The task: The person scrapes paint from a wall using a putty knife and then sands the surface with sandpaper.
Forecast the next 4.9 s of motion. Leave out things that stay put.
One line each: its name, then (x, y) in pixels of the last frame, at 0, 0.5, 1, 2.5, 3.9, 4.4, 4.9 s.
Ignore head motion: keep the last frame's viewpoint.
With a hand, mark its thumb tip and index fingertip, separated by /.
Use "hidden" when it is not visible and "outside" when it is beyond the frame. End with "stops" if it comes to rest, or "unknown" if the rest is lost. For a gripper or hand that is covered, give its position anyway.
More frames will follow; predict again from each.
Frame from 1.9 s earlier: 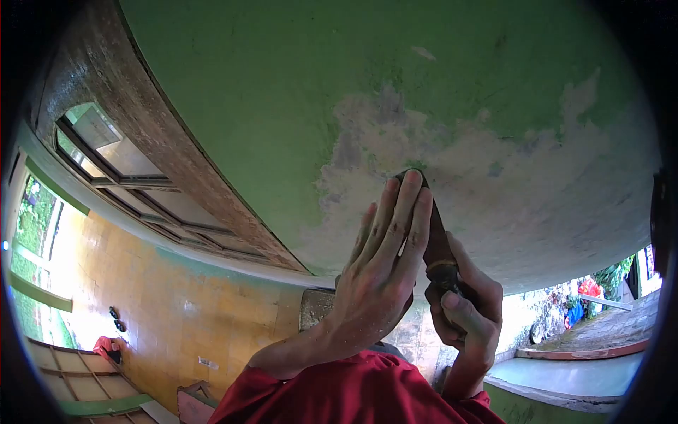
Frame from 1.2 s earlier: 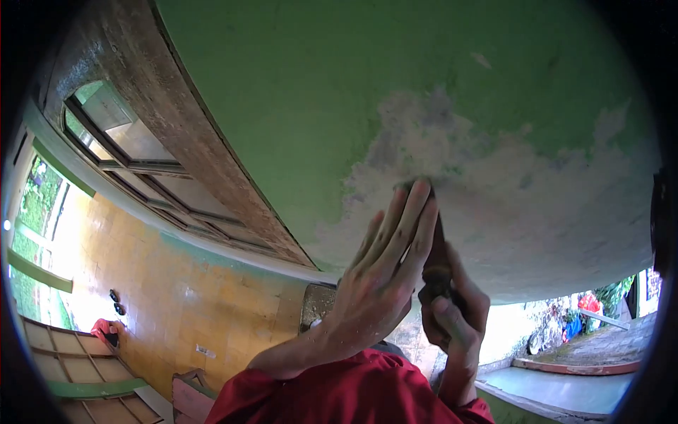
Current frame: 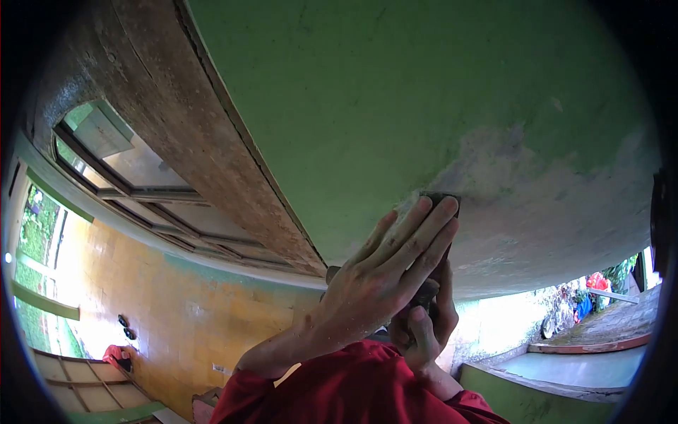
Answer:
metal putty knife with dark handle: (434, 270) (439, 267) (439, 270) (429, 260) (444, 256) (438, 259) (436, 265)
left hand: (420, 271)/(454, 218) (419, 269)/(461, 213) (417, 272)/(460, 215) (412, 238)/(428, 230) (447, 188)/(449, 223) (444, 186)/(448, 227) (446, 192)/(451, 235)
right hand: (421, 307)/(439, 252) (420, 314)/(440, 254) (424, 318)/(439, 260) (416, 299)/(441, 261) (416, 301)/(453, 242) stops

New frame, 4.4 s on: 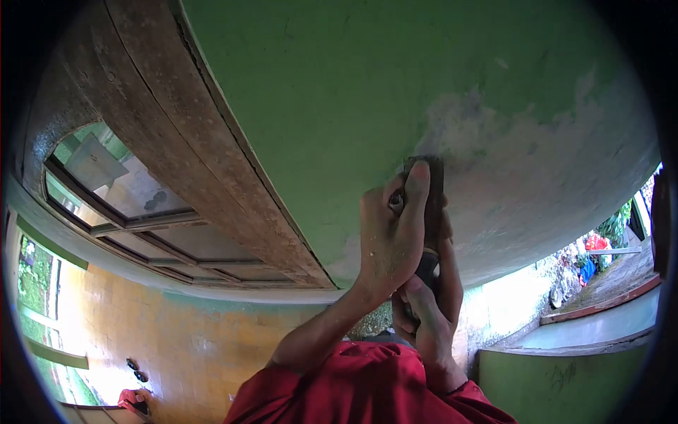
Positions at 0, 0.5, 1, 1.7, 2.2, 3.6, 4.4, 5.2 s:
metal putty knife with dark handle: (432, 228) (432, 233) (434, 232) (437, 231) (437, 231) (450, 213) (456, 208) (458, 205)
left hand: (423, 157)/(435, 197) (427, 162)/(440, 203) (427, 161)/(441, 200) (431, 161)/(445, 200) (430, 156)/(443, 198) (440, 141)/(455, 188) (442, 141)/(456, 192) (442, 139)/(454, 182)
right hand: (418, 279)/(443, 218) (417, 279)/(441, 217) (416, 280)/(441, 221) (421, 277)/(444, 216) (421, 274)/(445, 211) (430, 268)/(452, 200) (437, 269)/(454, 202) (436, 271)/(456, 202)

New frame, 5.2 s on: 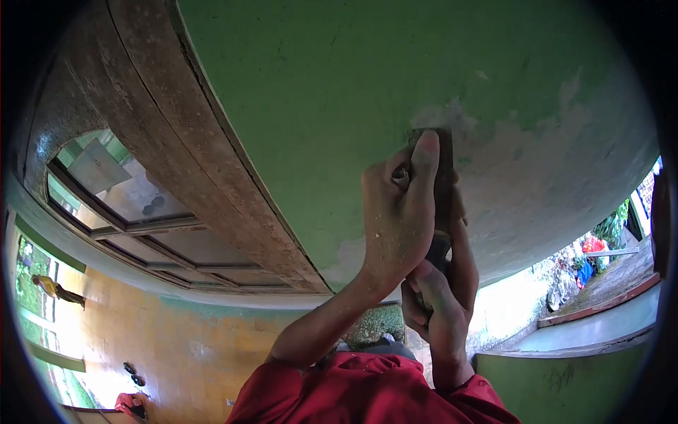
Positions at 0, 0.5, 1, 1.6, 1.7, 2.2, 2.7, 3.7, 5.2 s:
metal putty knife with dark handle: (442, 210) (445, 209) (450, 204) (436, 220) (436, 220) (432, 224) (434, 218) (438, 216) (440, 216)
left hand: (426, 147)/(439, 188) (430, 145)/(441, 188) (434, 140)/(451, 185) (426, 152)/(444, 197) (427, 146)/(448, 189) (423, 158)/(443, 200) (425, 148)/(445, 194) (427, 143)/(446, 190) (429, 148)/(451, 195)

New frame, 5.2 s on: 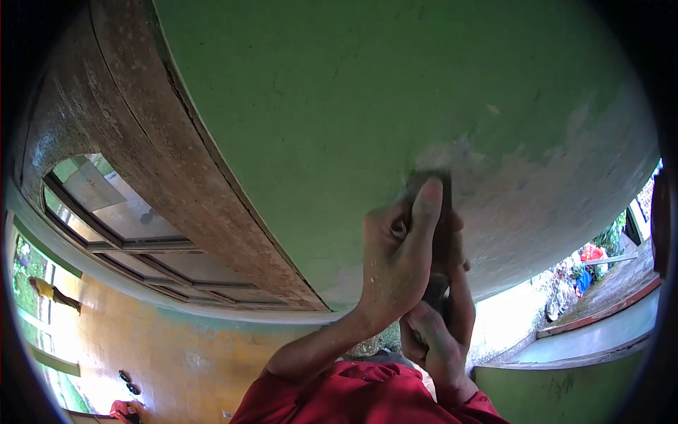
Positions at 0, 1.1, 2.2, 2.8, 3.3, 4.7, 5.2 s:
metal putty knife with dark handle: (441, 252) (441, 255) (425, 268) stops
left hand: (433, 186)/(452, 231) (432, 183)/(458, 230) (415, 206)/(436, 246) (414, 204)/(432, 246) (418, 207)/(436, 245) (418, 196)/(437, 236) (420, 195)/(437, 239)
right hand: (417, 306)/(445, 236) (426, 312)/(446, 239) (408, 313)/(429, 253) stops

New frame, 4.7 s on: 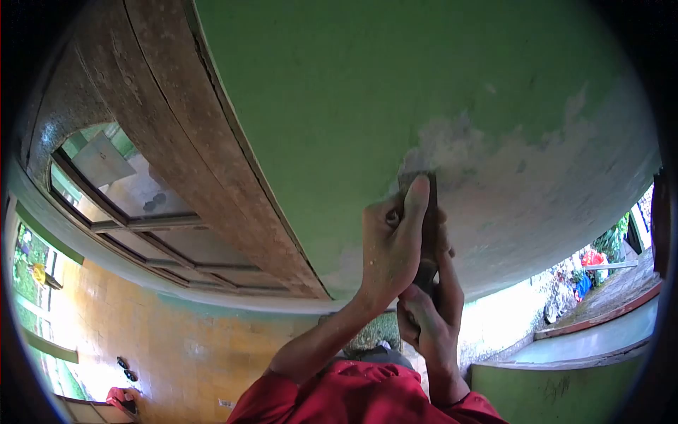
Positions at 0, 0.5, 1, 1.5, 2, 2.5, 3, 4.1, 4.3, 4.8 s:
metal putty knife with dark handle: (429, 242) (429, 241) (429, 237) (427, 241) (426, 241) (432, 230) (433, 237) (433, 232) (433, 233) (419, 294)
left hand: (422, 170)/(440, 211) (424, 168)/(440, 214) (422, 160)/(439, 209) (423, 167)/(439, 214) (418, 172)/(437, 217) (424, 167)/(440, 215) (427, 166)/(446, 216) (426, 161)/(443, 212) (427, 165)/(442, 214) (357, 300)/(354, 304)
right hand: (409, 288)/(432, 232) (409, 287)/(434, 229) (408, 281)/(435, 219) (407, 285)/(433, 227) (406, 292)/(424, 236) (406, 282)/(433, 224) (410, 291)/(434, 228) (412, 283)/(433, 226) (414, 288)/(435, 227) (422, 313)/(419, 292)

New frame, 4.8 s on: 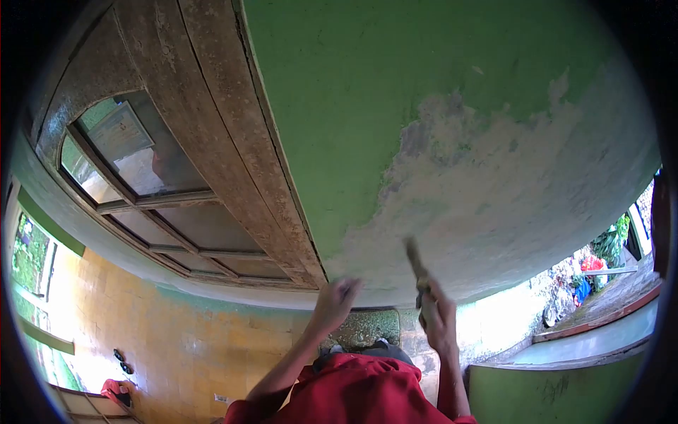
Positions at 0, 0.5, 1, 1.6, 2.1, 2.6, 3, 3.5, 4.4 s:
metal putty knife with dark handle: (421, 276) (399, 267) (413, 219) (420, 217) (421, 220) (419, 220) (426, 207) (411, 223) (414, 224)
left hand: (360, 282)/(357, 288) (359, 270)/(370, 270) (405, 170)/(424, 179) (413, 158)/(429, 189) (415, 161)/(430, 193) (415, 159)/(430, 194) (415, 151)/(432, 185) (403, 195)/(414, 205) (409, 179)/(421, 211)
right hand: (424, 293)/(421, 274) (411, 297)/(411, 261) (399, 259)/(429, 207) (410, 255)/(429, 210) (407, 261)/(426, 216) (409, 255)/(430, 212) (417, 245)/(432, 204) (406, 256)/(415, 217) (403, 267)/(418, 221)

